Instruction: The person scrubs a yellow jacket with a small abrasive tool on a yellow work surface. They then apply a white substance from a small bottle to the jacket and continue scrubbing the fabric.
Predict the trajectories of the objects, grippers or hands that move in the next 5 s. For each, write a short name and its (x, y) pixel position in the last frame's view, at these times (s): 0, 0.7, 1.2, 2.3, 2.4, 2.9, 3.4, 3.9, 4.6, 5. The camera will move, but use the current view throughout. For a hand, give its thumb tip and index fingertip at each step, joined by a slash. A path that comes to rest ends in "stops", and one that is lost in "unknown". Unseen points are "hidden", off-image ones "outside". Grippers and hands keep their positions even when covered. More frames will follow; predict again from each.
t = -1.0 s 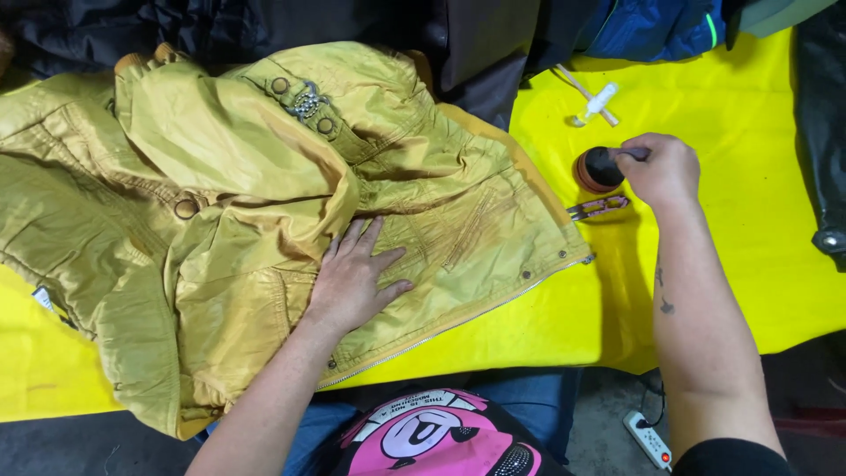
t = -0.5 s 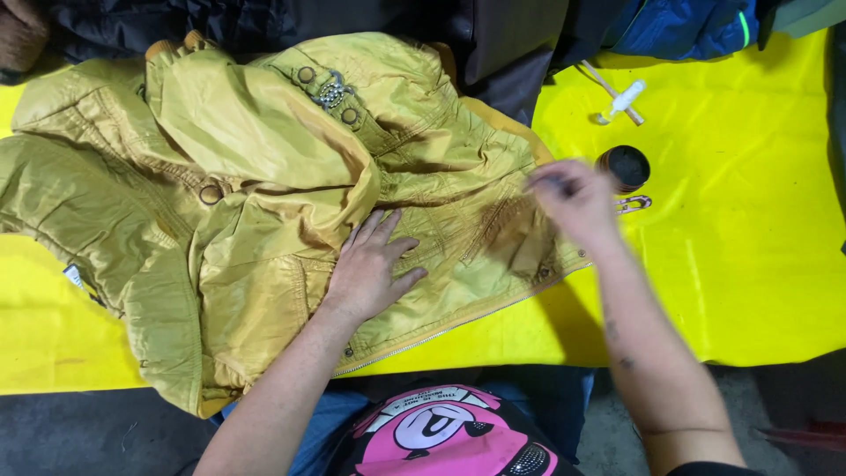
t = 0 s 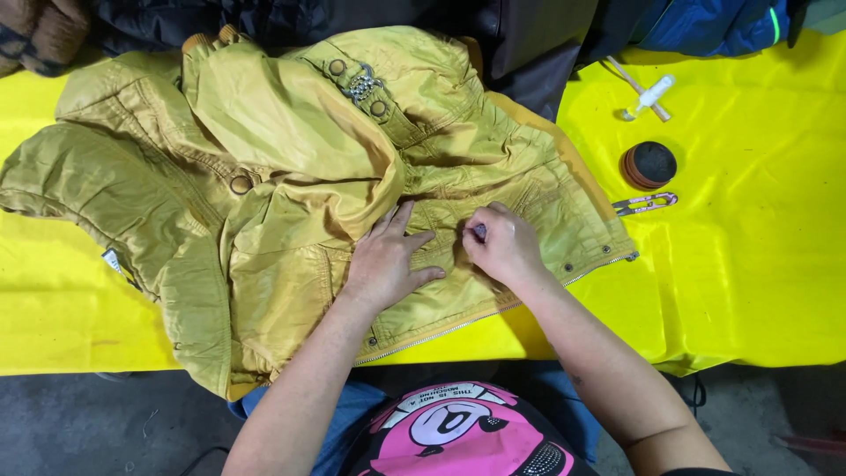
small dark scrubbing tool: (478, 233) (457, 245) (455, 252) (475, 237) (485, 235) (486, 237) (476, 239) (475, 238) (458, 251) (457, 253)
left hand: (441, 276)/(432, 238) (436, 263)/(435, 238) stops
right hand: (462, 238)/(466, 232) (447, 251)/(451, 244) (444, 256)/(448, 248) (460, 244)/(464, 237) (471, 240)/(475, 233) (471, 242)/(476, 235) (463, 244)/(468, 238) (462, 247)/(465, 240) (448, 255)/(451, 247) (447, 257)/(451, 250)

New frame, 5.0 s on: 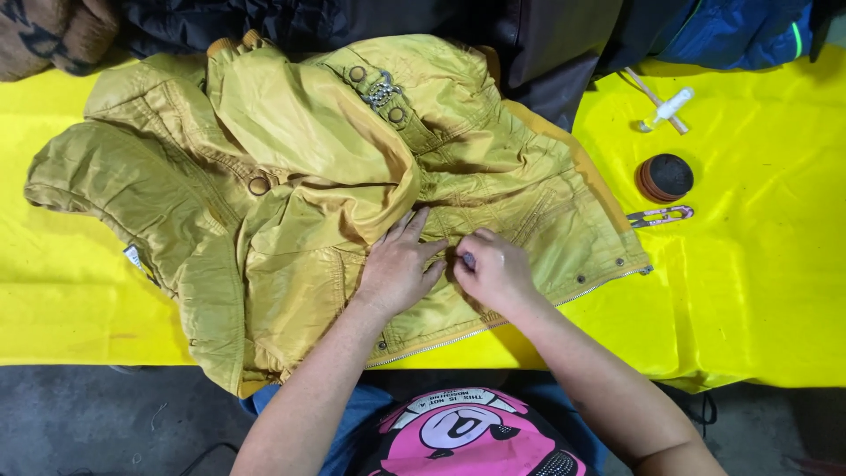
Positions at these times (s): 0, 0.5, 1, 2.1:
small dark scrubbing tool: (468, 260) (469, 257) (470, 260) (508, 238)
right hand: (458, 263)/(462, 257) (459, 259)/(462, 251) (461, 261)/(464, 253) (493, 241)/(493, 235)

